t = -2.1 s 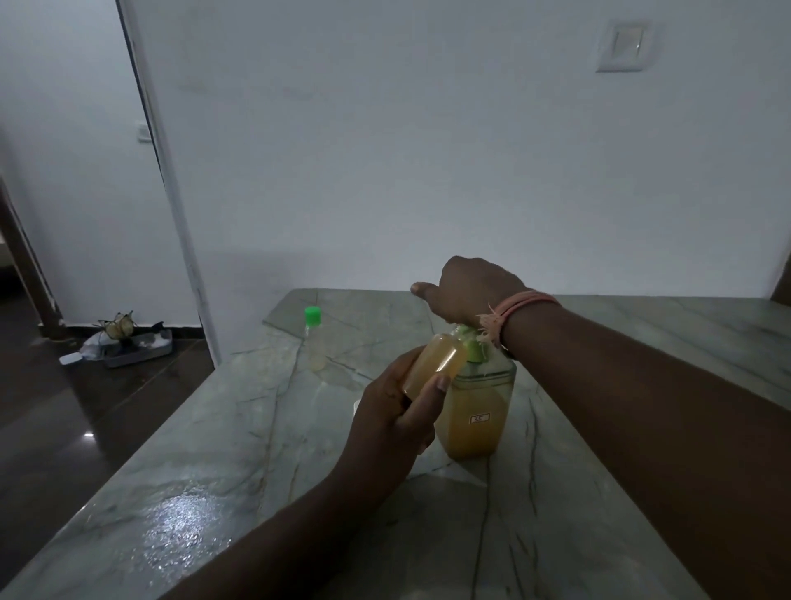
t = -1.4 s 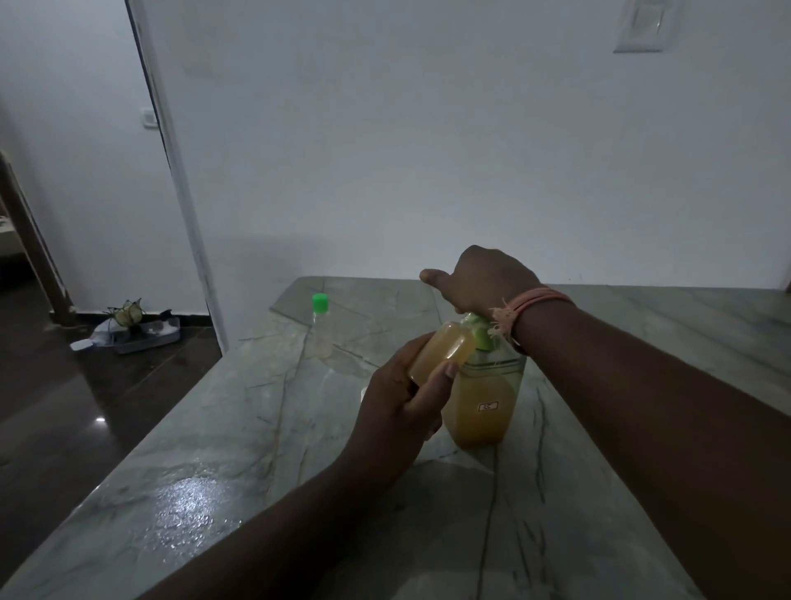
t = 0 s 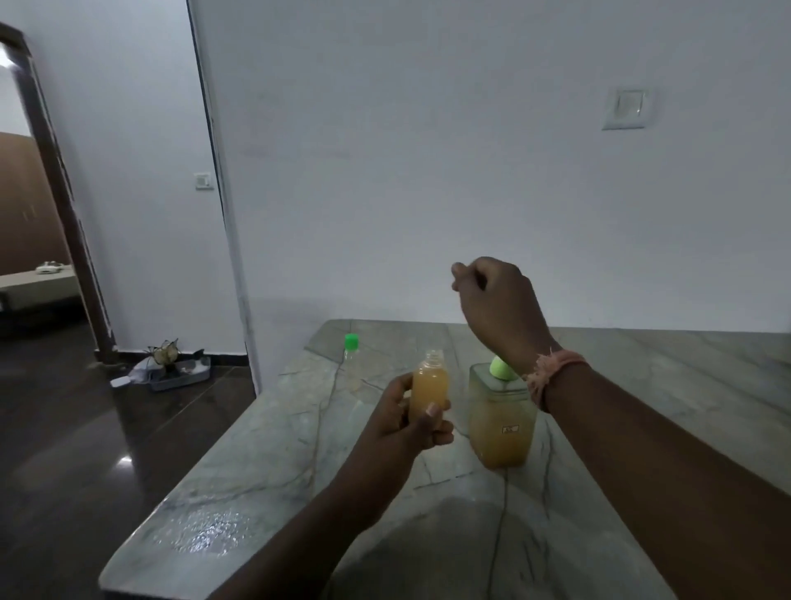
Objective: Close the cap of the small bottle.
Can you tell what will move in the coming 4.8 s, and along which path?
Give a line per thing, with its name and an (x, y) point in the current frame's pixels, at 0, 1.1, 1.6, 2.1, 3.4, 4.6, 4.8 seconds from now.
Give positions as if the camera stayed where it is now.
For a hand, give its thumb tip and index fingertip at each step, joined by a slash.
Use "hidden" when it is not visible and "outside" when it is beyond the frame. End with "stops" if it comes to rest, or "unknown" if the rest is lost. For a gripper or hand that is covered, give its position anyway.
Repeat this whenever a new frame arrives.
small bottle of orange liquid: (429, 391) (354, 436) (362, 439) (364, 448) (361, 447) (380, 456) (376, 452)
white bottle cap: hidden (382, 398) (378, 398) (369, 415) (364, 409) (375, 416) (375, 416)
left hand: (442, 404)/(432, 375) (372, 448)/(347, 419) (379, 455)/(354, 420) (384, 463)/(365, 424) (379, 465)/(364, 426) (383, 469)/(380, 438) (384, 467)/(373, 430)
right hand: (461, 261)/(460, 291) (376, 401)/(382, 382) (378, 406)/(366, 378) (374, 417)/(355, 399) (361, 431)/(360, 398) (374, 405)/(354, 420) (373, 406)/(356, 418)

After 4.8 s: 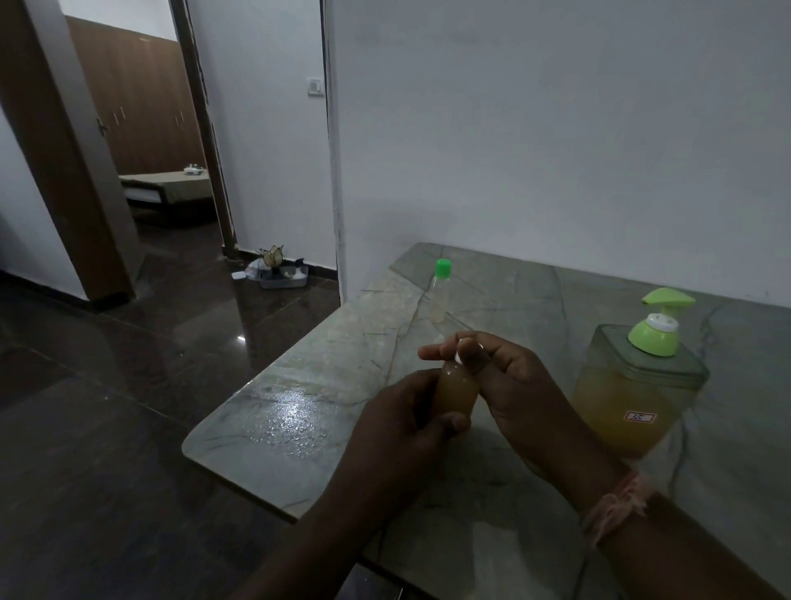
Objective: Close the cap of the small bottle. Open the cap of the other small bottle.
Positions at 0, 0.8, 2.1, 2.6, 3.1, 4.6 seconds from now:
small bottle of orange liquid: (454, 392) (436, 371) (508, 307) stops
white bottle cap: (462, 354) (447, 336) (515, 282) stops
small clear plastic bottle: (439, 301) (439, 301) (447, 295) (455, 345) (462, 367) (439, 382)
green bottle cap: (442, 268) (442, 268) (450, 267) (474, 319) (489, 339) (471, 361)
left hand: (461, 412)/(454, 368) (451, 392)/(436, 353) (457, 292)/(446, 291) (478, 345)/(473, 335) (478, 373)/(485, 380) (465, 384)/(464, 382)
right hand: (461, 342)/(437, 351) (425, 350)/(434, 328) (500, 299)/(540, 285) (466, 302)/(475, 310) (477, 335)/(479, 327) (469, 331)/(475, 353)

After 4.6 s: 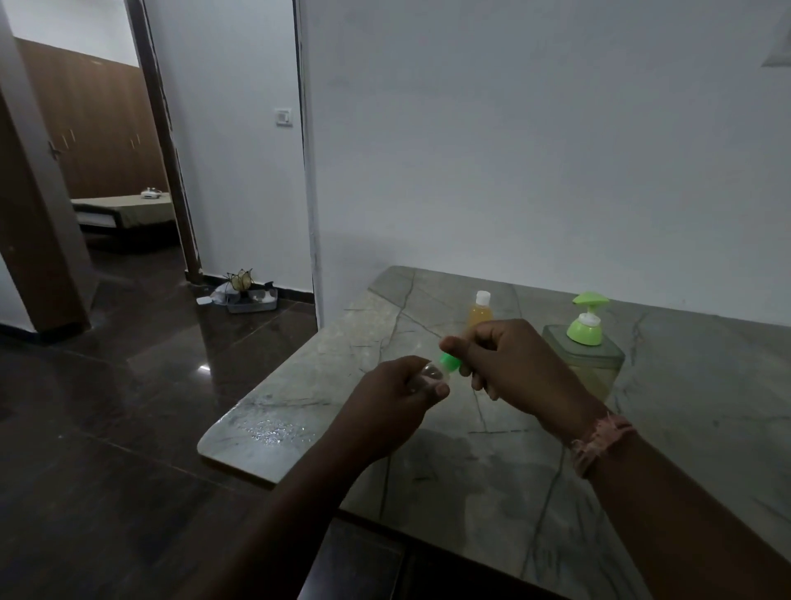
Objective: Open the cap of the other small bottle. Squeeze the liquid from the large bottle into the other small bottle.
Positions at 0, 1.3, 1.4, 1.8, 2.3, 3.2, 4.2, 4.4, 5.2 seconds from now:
small clear plastic bottle: (424, 381) (414, 378) (416, 372) (497, 351) (526, 336) (542, 328) (529, 324) stops
left hand: (445, 381)/(444, 380) (425, 382)/(433, 379) (428, 380)/(433, 379) (512, 348)/(511, 346) (534, 342)/(533, 325) (553, 339)/(549, 324) (533, 331)/(532, 320) (534, 332)/(535, 321) (535, 331)/(535, 314)
right hand: (447, 336)/(452, 355) (434, 348)/(451, 328) (446, 313)/(460, 309) (567, 232)/(571, 258) (573, 270)/(552, 303) (567, 276)/(554, 295) (557, 272)/(546, 294) (563, 282)/(549, 291) (563, 273)/(556, 277)

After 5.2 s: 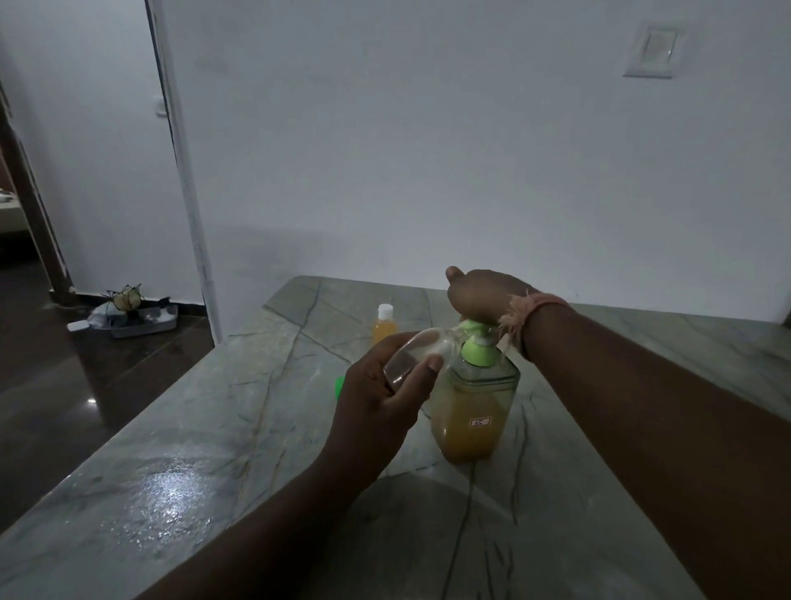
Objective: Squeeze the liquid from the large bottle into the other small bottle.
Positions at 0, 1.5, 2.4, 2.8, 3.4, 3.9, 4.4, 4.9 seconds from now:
left hand: (431, 359)/(432, 336) (404, 353)/(432, 342) (409, 351)/(432, 344) (402, 344)/(427, 343) (401, 341)/(426, 352) (401, 349)/(428, 356) stops
right hand: (462, 284)/(457, 286) (466, 285)/(453, 291) (457, 278)/(452, 291) (446, 268)/(449, 302) (437, 256)/(443, 306) (439, 260)/(449, 312) (442, 261)/(449, 304) (438, 261)/(450, 315)

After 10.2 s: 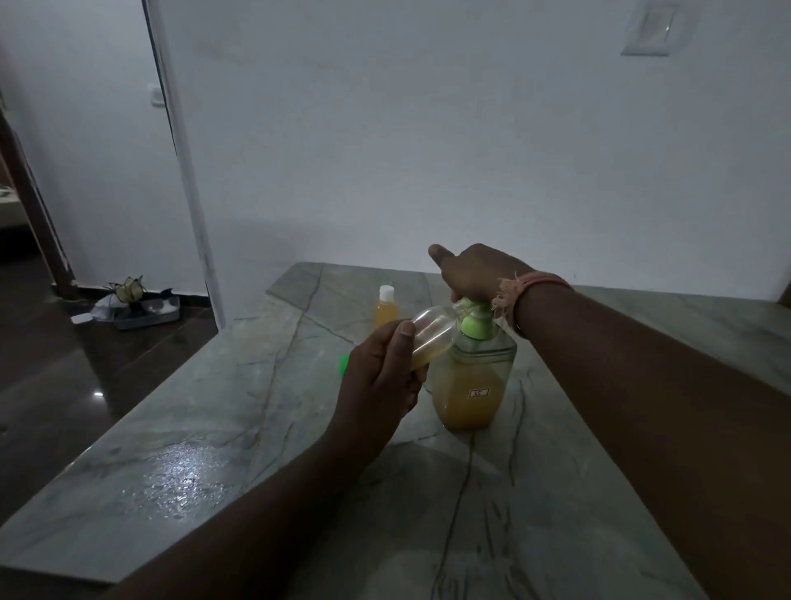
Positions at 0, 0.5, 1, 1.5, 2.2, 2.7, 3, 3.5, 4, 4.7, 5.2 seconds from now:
right hand: (435, 240)/(451, 288) (431, 246)/(449, 281) (428, 246)/(447, 285) (434, 252)/(451, 284) (433, 249)/(450, 286) (436, 244)/(452, 283) (437, 241)/(449, 286) (451, 256)/(467, 272) (448, 250)/(467, 274) (445, 264)/(459, 290) (441, 257)/(466, 278)

